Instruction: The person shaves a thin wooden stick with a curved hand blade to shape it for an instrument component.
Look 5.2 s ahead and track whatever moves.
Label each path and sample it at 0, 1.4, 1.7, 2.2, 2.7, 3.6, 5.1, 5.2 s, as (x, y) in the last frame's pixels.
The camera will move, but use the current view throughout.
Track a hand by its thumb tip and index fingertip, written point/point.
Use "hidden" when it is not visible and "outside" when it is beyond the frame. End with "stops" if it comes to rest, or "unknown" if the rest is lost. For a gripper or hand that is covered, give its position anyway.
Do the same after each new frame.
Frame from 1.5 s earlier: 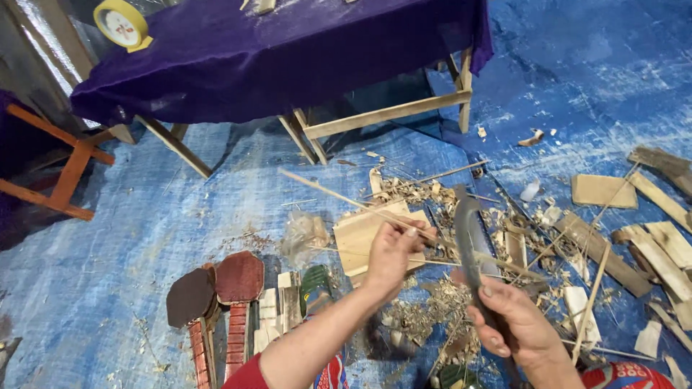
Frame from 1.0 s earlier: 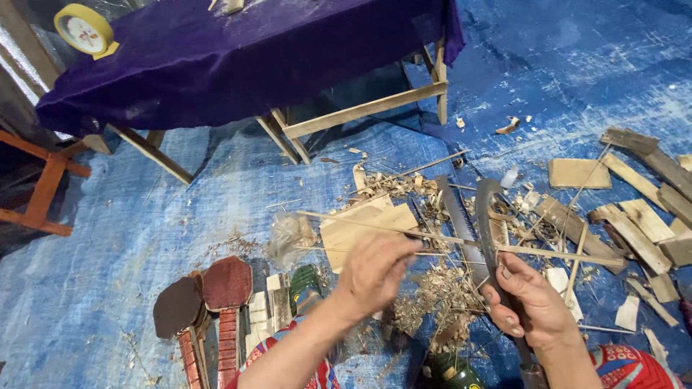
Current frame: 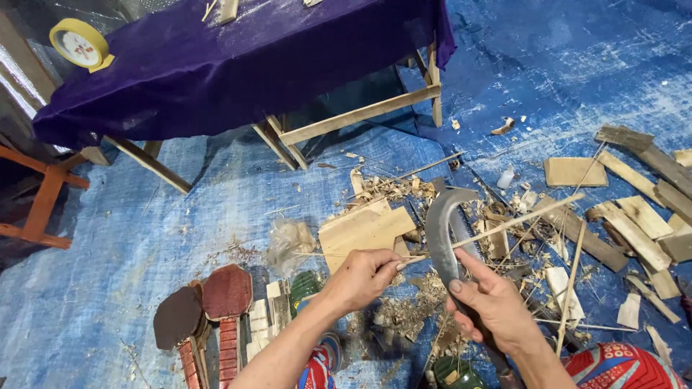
curved metal hand blade: (446, 261) (408, 275) (446, 257) (460, 253) (481, 250) (411, 284) (543, 251) (507, 255)
thin wooden stick being shaved: (481, 234) (464, 231) (473, 235) (463, 242) (434, 245) (477, 229) (419, 246) (415, 237)
left hand: (400, 264)/(406, 270) (392, 266)/(394, 275) (390, 265)/(397, 271) (378, 266)/(388, 269) (349, 266)/(357, 270) (400, 270)/(402, 278) (331, 275)/(340, 280) (340, 268)/(354, 269)
right hand: (452, 288)/(456, 248) (420, 304)/(421, 261) (453, 281)/(456, 244) (464, 277)/(461, 243) (486, 269)/(484, 238) (423, 312)/(427, 263) (547, 271)/(545, 234) (514, 279)/(507, 252)

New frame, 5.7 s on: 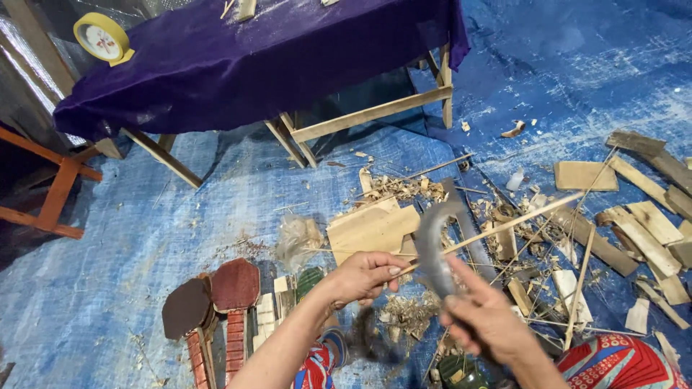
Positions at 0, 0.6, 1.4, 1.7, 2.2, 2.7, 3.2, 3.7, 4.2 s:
curved metal hand blade: (437, 272) (525, 249) (440, 273) (479, 261) (523, 255) (490, 256) (437, 280) (441, 278) (467, 267)
thin wooden stick being shaved: (484, 233) (468, 250) (490, 242) (485, 247) (454, 250) (454, 247) (476, 249) (471, 252) (453, 259)
left hand: (397, 272)/(411, 270) (373, 272)/(389, 270) (395, 274)/(409, 270) (384, 274)/(395, 270) (363, 273)/(375, 269) (362, 273)/(375, 270) (381, 274)/(398, 272) (374, 274)/(390, 269) (387, 275)/(398, 272)
right hand: (444, 302)/(449, 253) (526, 271)/(534, 230) (446, 302)/(450, 255) (486, 290)/(492, 247) (524, 278)/(528, 238) (492, 281)/(488, 240) (444, 306)/(447, 260) (448, 305)/(449, 260) (471, 293)/(465, 251)

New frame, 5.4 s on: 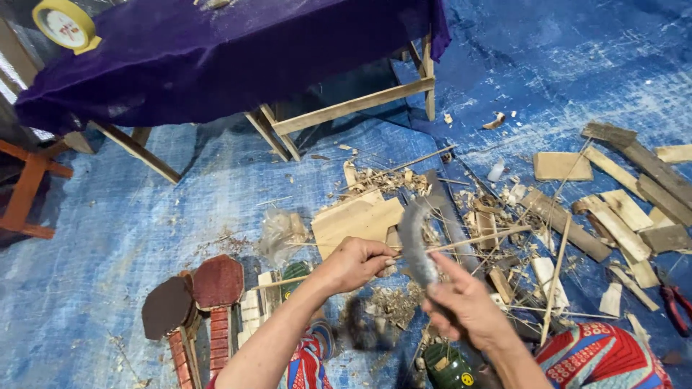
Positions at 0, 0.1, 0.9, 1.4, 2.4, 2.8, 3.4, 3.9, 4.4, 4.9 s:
curved metal hand blade: (422, 267) (479, 252) (476, 254) (425, 272) (437, 264) (437, 264) (450, 262) (458, 262) (471, 256) (565, 245)
thin wooden stick being shaved: (391, 256) (384, 258) (359, 239) (404, 254) (400, 254) (400, 251) (389, 250) (396, 258) (383, 249) (346, 253)
left hand: (389, 260)/(399, 263) (381, 260)/(392, 259) (353, 243)/(363, 238) (403, 260)/(410, 262) (399, 260)/(405, 260) (394, 254)/(403, 253) (384, 255)/(392, 248) (392, 262)/(398, 259) (378, 251)/(386, 250) (342, 256)/(351, 255)
right hand: (429, 289)/(432, 250) (471, 266)/(473, 232) (481, 271)/(483, 238) (434, 300)/(439, 255) (445, 292)/(448, 247) (443, 292)/(444, 247) (455, 287)/(457, 246) (459, 286)/(462, 237) (470, 278)/(491, 231) (563, 271)/(574, 224)

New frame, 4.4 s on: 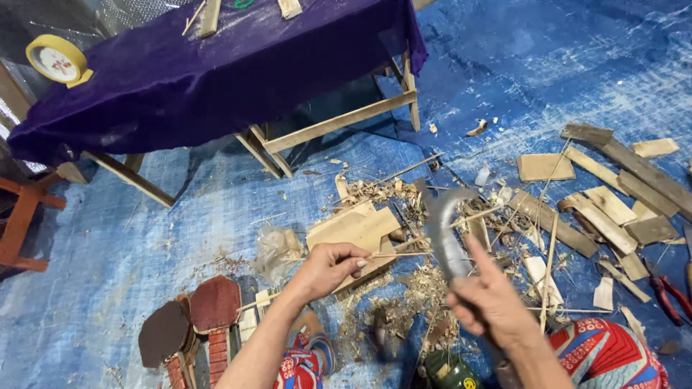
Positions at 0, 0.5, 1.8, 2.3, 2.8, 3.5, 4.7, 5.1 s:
curved metal hand blade: (452, 259) (538, 244) (503, 255) (466, 263) (439, 269) (492, 267) (430, 285) (514, 259)
thin wooden stick being shaved: (368, 258) (332, 265) (362, 260) (373, 262) (305, 215) (473, 259) (514, 234) (489, 239)
left hand: (363, 261)/(371, 260) (328, 268)/(337, 266) (360, 262)/(366, 258) (364, 269)/(370, 264) (347, 222)/(348, 218) (374, 278)/(364, 272) (406, 280)/(415, 284) (399, 279)/(404, 278)
right hand: (452, 281)/(470, 234) (538, 268)/(545, 223) (500, 267)/(504, 231) (471, 282)/(474, 243) (447, 292)/(431, 287) (500, 284)/(492, 266) (441, 314)/(442, 266) (507, 292)/(520, 242)

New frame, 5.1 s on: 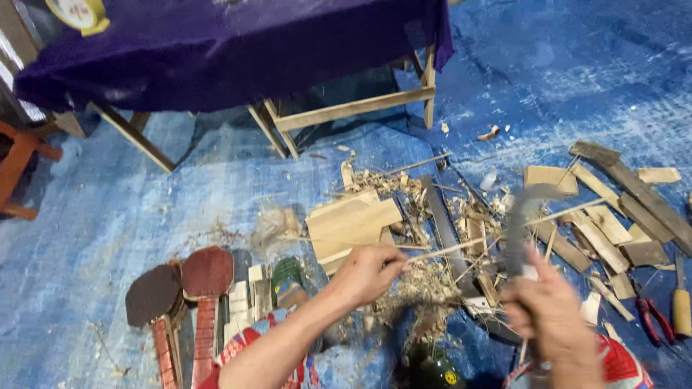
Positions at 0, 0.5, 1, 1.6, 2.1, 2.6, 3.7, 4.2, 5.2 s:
curved metal hand blade: (519, 259) (431, 278) (480, 267) (427, 275) (424, 276) (460, 271) (429, 281) (526, 265) (438, 275)
thin wooden stick being shaved: (500, 236) (517, 239) (518, 230) (504, 237) (511, 239) (517, 235) (520, 246) (520, 252) (519, 244)
left hand: (404, 264)/(408, 265) (410, 266)/(415, 269) (413, 269)/(414, 270) (407, 264)/(414, 265) (403, 260)/(407, 265) (408, 262)/(411, 266) (412, 270)/(413, 270) (411, 280)/(416, 269) (411, 273)/(413, 266)
right hand: (509, 290)/(526, 244) (440, 305)/(443, 261) (469, 300)/(484, 246) (433, 304)/(436, 259) (431, 303)/(433, 259) (455, 303)/(461, 248) (439, 307)/(443, 267) (524, 282)/(535, 248) (444, 304)/(445, 262)

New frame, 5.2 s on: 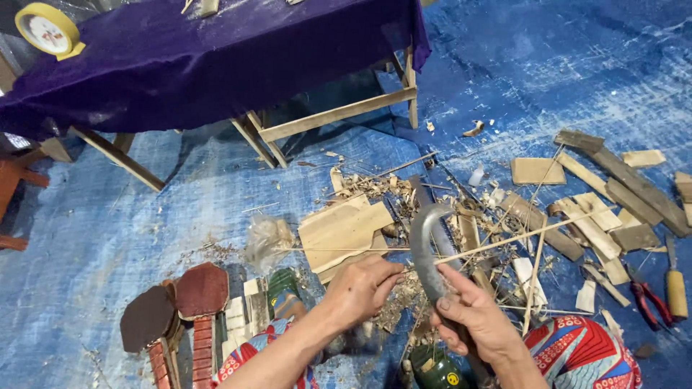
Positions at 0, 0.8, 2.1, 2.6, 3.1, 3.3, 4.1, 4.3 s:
curved metal hand blade: (430, 277) (505, 244) (452, 250) (411, 294) (420, 301) (426, 294) (450, 276) (455, 279)
thin wooden stick being shaved: (506, 241) (413, 224) (476, 215) (505, 225) (531, 251) (519, 264) (470, 258) (469, 258)
left hand: (402, 278)/(404, 271) (345, 257)/(354, 256) (373, 259)/(388, 258) (397, 274)/(407, 271) (411, 288)/(418, 291) (410, 291)/(415, 293) (372, 290)/(380, 283) (369, 286)/(374, 290)
right hand: (438, 306)/(437, 263) (511, 263)/(497, 249) (453, 264)/(452, 225) (413, 314)/(418, 262) (430, 327)/(430, 274) (434, 321)/(433, 275) (447, 295)/(441, 264) (455, 299)/(459, 263)

